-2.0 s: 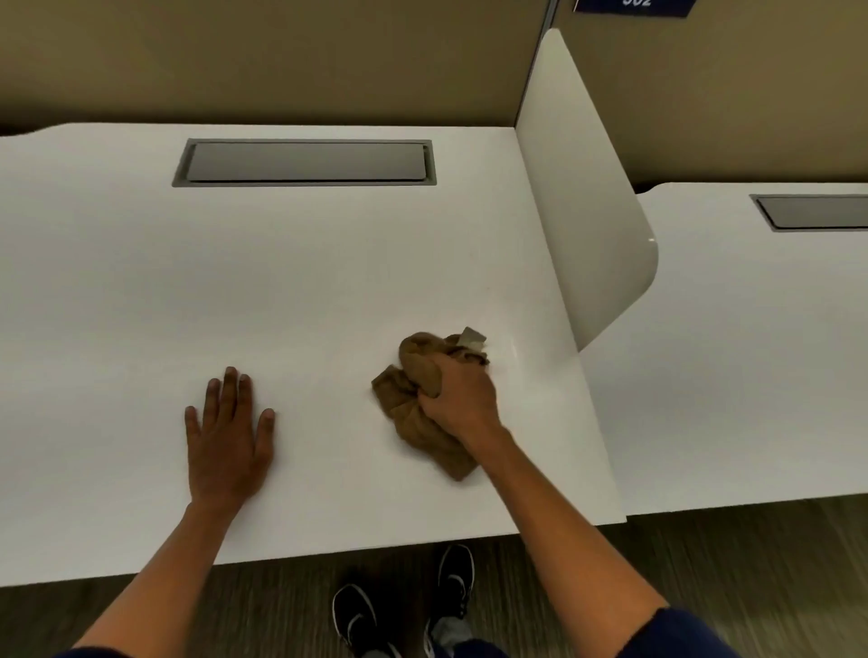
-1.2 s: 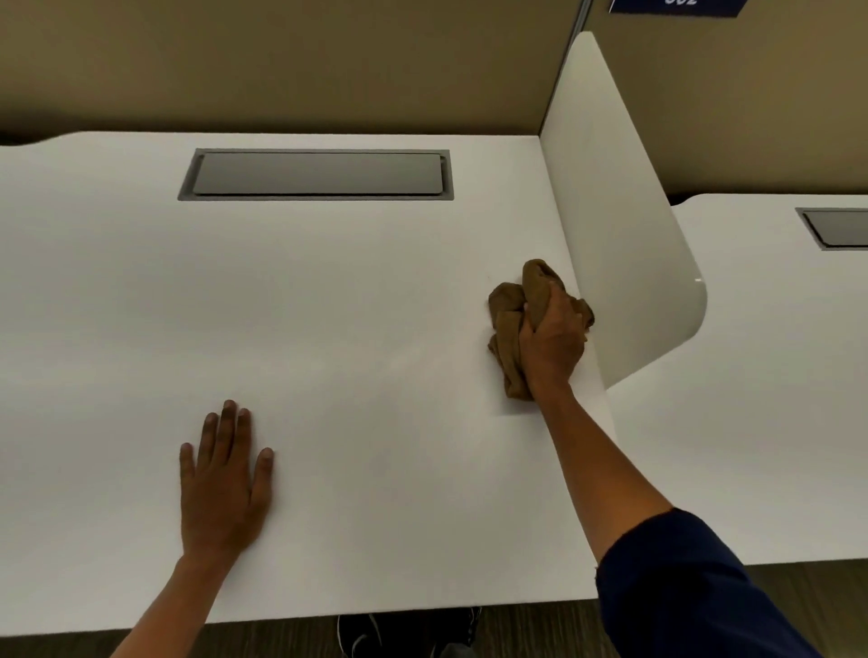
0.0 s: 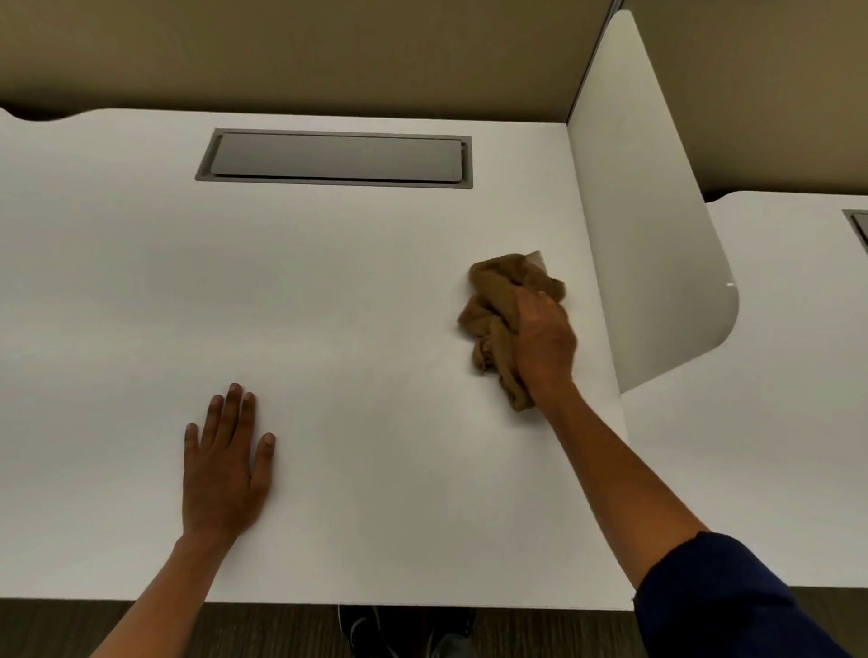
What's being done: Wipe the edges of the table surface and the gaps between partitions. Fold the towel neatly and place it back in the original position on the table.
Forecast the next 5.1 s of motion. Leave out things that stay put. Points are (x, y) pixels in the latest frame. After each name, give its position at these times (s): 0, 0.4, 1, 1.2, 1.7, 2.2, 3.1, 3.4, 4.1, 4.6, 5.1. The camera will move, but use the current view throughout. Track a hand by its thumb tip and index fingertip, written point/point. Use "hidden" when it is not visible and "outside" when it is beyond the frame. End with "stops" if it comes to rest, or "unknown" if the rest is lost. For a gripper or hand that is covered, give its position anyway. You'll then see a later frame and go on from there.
brown towel: (510, 322) (539, 314) (380, 405) (372, 443) (517, 346) (482, 332) (302, 580) (277, 656) (326, 557) (399, 463) (439, 335)
left hand: (264, 439)/(243, 397) (264, 440)/(244, 397) (264, 440)/(243, 398) (263, 441)/(242, 397) (264, 440)/(243, 398) (263, 438)/(244, 396) (247, 443)/(235, 401) (212, 454)/(220, 422) (269, 523)/(322, 495) (389, 401)/(398, 382) (438, 340)/(407, 284)
right hand: (520, 312)/(515, 295) (537, 297)/(540, 288) (379, 393)/(373, 371) (371, 439)/(361, 414) (530, 344)/(521, 319) (475, 320)/(473, 312) (286, 590)/(290, 551) (268, 598)/(279, 566) (366, 519)/(339, 509) (469, 396)/(448, 382) (495, 353)/(497, 336)

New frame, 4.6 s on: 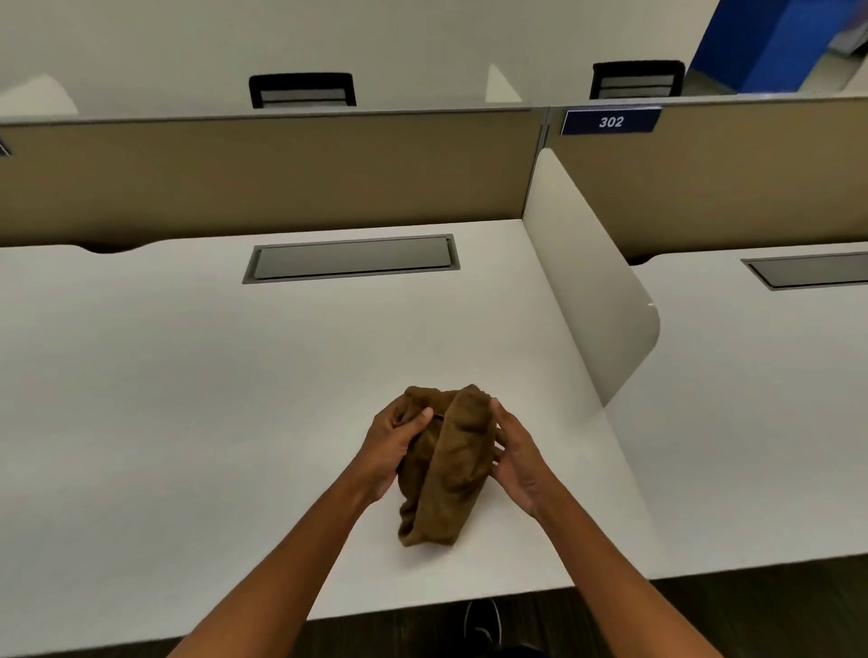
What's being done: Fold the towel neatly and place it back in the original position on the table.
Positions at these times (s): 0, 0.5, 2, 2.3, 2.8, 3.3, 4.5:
brown towel: (445, 461) (457, 370) (464, 413) (463, 415) (472, 418) (469, 411) (474, 374)
left hand: (433, 410)/(436, 400) (458, 371)/(427, 336) (440, 494)/(444, 491) (430, 494)/(429, 470) (433, 493)/(419, 476) (418, 467)/(426, 458) (410, 400)/(419, 388)
right hand: (491, 399)/(472, 397) (501, 378)/(500, 367) (482, 428)/(468, 387) (486, 426)/(480, 427) (543, 478)/(534, 467) (535, 472)/(528, 457) (542, 405)/(547, 379)

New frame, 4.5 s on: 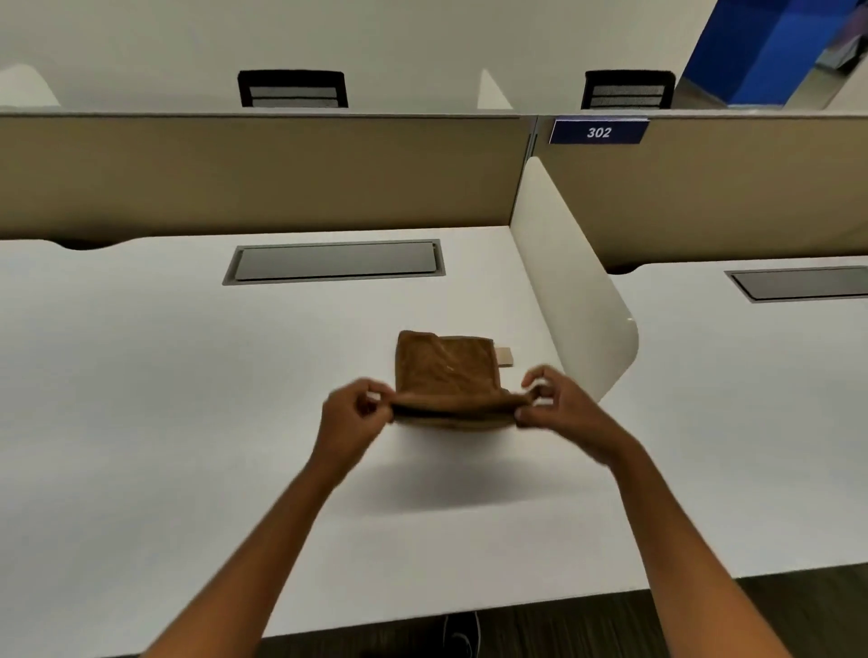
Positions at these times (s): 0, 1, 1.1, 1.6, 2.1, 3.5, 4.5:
brown towel: (452, 387) (459, 387) (458, 381) (457, 385) (457, 385) (473, 323) (484, 252)
left hand: (386, 413)/(395, 400) (407, 355)/(401, 345) (410, 344)/(401, 335) (405, 357)/(386, 368) (420, 403)/(400, 410) (452, 311)/(442, 316) (474, 248)/(455, 243)
right hand: (519, 420)/(524, 394) (509, 359)/(525, 358) (505, 348)/(520, 348) (490, 357)/(516, 345) (461, 371)/(469, 341) (487, 306)/(501, 303) (502, 240)/(519, 231)

